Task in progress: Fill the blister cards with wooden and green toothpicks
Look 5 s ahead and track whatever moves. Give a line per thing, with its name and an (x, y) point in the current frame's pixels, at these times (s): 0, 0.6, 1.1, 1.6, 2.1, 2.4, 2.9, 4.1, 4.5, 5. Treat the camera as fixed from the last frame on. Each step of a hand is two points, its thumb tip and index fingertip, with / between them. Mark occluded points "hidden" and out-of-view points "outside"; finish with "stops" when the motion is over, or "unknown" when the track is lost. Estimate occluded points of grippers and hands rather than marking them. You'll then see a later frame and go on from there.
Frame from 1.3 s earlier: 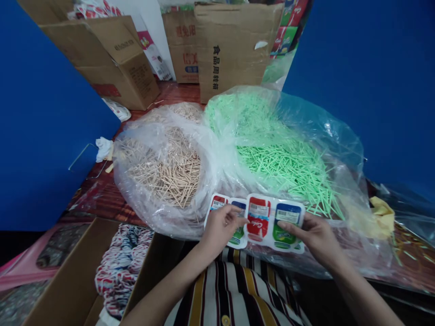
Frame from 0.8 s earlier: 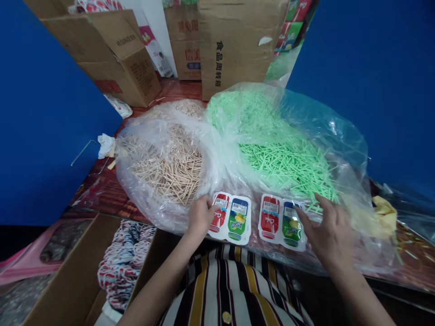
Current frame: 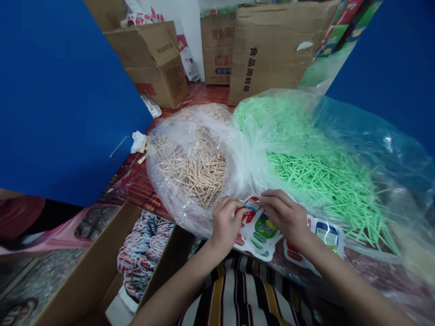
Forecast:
red and green cola-and-soda blister card: (257, 221) (241, 227) (217, 223) (212, 219) (215, 223) (217, 226) (217, 227) (230, 219) (232, 214) (223, 212)
bunch of wooden toothpicks: hidden hidden hidden hidden hidden (209, 173) (211, 173) (236, 175) (234, 179) (222, 186)
left hand: (246, 207)/(245, 207) (236, 205)/(237, 212) (217, 207)/(216, 215) (213, 206)/(213, 211) (218, 208)/(216, 215) (221, 210)/(217, 218) (220, 210)/(218, 215) (228, 203)/(226, 206) (229, 201)/(226, 202) (222, 202)/(220, 203)
right hand: (265, 204)/(258, 203) (242, 193)/(248, 202) (205, 179)/(208, 174) (211, 182)/(212, 176) (209, 175)/(212, 177) (205, 177)/(209, 179) (203, 174)/(208, 178) (228, 182)/(225, 182) (226, 181)/(223, 180) (222, 182)/(212, 181)

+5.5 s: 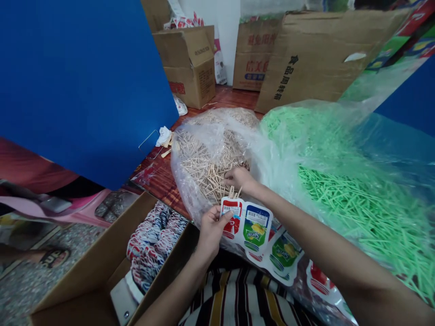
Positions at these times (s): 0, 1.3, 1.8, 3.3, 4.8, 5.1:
red and green cola-and-soda blister card: (244, 224) (255, 221) (254, 221) (273, 229) (289, 234) (291, 239)
bunch of wooden toothpicks: (234, 193) (245, 192) hidden hidden hidden hidden
left hand: (232, 212)/(230, 211) (244, 209)/(240, 209) (244, 209)/(240, 208) (265, 211)/(260, 211) (299, 231)/(291, 223) (305, 237)/(298, 228)
right hand: (221, 181)/(228, 184) (253, 190)/(256, 193) (252, 191)/(253, 187) (276, 222)/(266, 212) (301, 222)/(305, 231) (302, 229)/(309, 238)

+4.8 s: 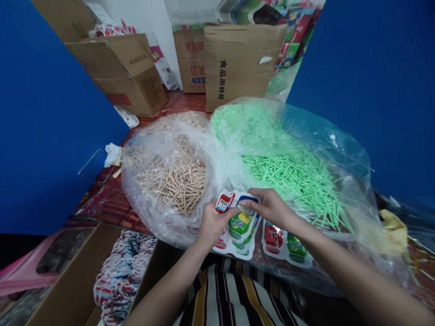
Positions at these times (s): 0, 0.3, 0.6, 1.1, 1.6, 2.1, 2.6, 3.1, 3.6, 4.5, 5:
bunch of green toothpicks: hidden hidden hidden hidden hidden (273, 172) (282, 168) (259, 170) (272, 171) (287, 165) (279, 173)
left hand: (240, 210)/(236, 206) (245, 214)/(242, 208) (242, 214)/(238, 209) (239, 214)/(235, 208) (237, 212)/(234, 207) (237, 210)/(234, 207) (237, 210)/(233, 207) (238, 211)/(234, 208) (236, 210)/(233, 206) (242, 216)/(237, 210) (243, 219)/(237, 212)
right hand: (240, 202)/(247, 208) (240, 208)/(250, 213) (268, 174)/(271, 185) (262, 176)/(268, 176) (262, 170)/(266, 173) (270, 174)/(270, 175) (273, 168)/(274, 166) (258, 175)/(257, 171) (267, 170)/(270, 174) (283, 160)/(281, 166) (271, 174)/(270, 172)

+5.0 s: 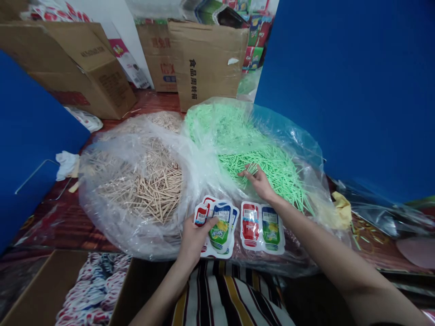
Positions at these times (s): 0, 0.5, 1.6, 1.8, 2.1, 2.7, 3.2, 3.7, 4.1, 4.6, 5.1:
red and green cola-and-soda blister card: (211, 224) (212, 223) (209, 221) (208, 219) (208, 220) (213, 222) (210, 216) (209, 214) (213, 212) (251, 234) (259, 227)
red and green cola-and-soda blister card: (223, 244) (223, 244) (223, 244) (223, 244) (223, 244) (223, 244) (223, 244) (223, 244) (223, 244) (223, 244) (213, 230)
bunch of green toothpicks: (251, 169) (248, 171) (221, 196) (221, 194) (222, 196) (227, 196) hidden hidden hidden hidden hidden
left hand: (219, 219)/(214, 213) (218, 217)/(214, 210) (214, 214)/(211, 208) (212, 214)/(208, 209) (214, 214)/(210, 210) (217, 214)/(214, 208) (207, 210)/(207, 209) (206, 211)/(206, 206) (206, 215)/(203, 210) (244, 241)/(244, 235) (203, 219)/(196, 216)
right hand: (244, 171)/(244, 169) (244, 170)/(242, 174) (222, 199)/(211, 193) (241, 179)/(234, 180) (248, 184)/(242, 187) (228, 186)/(230, 164) (220, 215)/(211, 191) (213, 217)/(213, 204) (220, 217)/(217, 209) (262, 235)/(258, 217) (258, 219)/(258, 207)

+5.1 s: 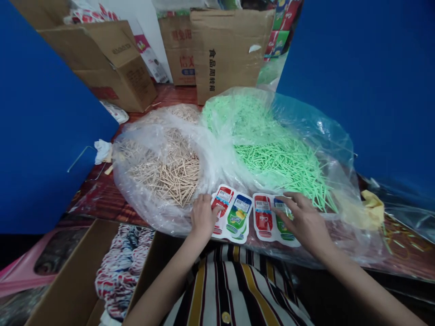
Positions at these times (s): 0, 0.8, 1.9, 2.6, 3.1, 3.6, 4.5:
red and green cola-and-soda blister card: (230, 214) (218, 209) (196, 218) (188, 215) (186, 209) (190, 209) (191, 209)
left hand: (219, 205)/(212, 202) (214, 200)/(212, 195) (192, 204)/(194, 206) (187, 200)/(190, 202) (182, 197)/(182, 202) (186, 195)/(187, 198) (187, 195)/(189, 199)
right hand: (275, 209)/(276, 198) (229, 190)/(222, 182) (187, 176)/(188, 173) (179, 167)/(185, 170) unknown

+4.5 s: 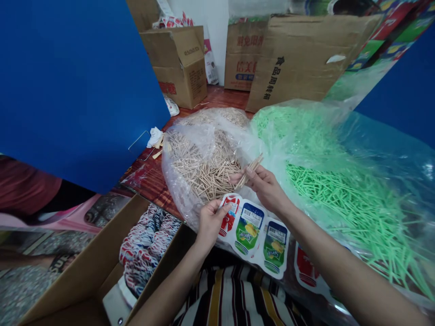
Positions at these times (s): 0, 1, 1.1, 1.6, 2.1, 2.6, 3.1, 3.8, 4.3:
red and green cola-and-soda blister card: (239, 224) (231, 225) (231, 225) (239, 225) (259, 231) (270, 225) (270, 227) (278, 228) (277, 225)
bunch of wooden toothpicks: (249, 172) (226, 195) (226, 195) (233, 193) (253, 195) hidden hidden hidden hidden
left hand: (231, 204)/(229, 208) (225, 208)/(223, 209) (223, 206)/(222, 209) (231, 206)/(229, 208) (251, 212)/(245, 212) (261, 213)/(254, 211) (260, 206)/(258, 212) (278, 229)/(271, 225) (270, 225)/(267, 221)
right hand: (247, 171)/(238, 174) (228, 180)/(230, 179) (229, 179)/(230, 179) (250, 170)/(250, 171) (261, 197)/(245, 184) (270, 222)/(261, 197) (275, 220)/(268, 207) (280, 218)/(271, 203) (283, 218)/(281, 221)

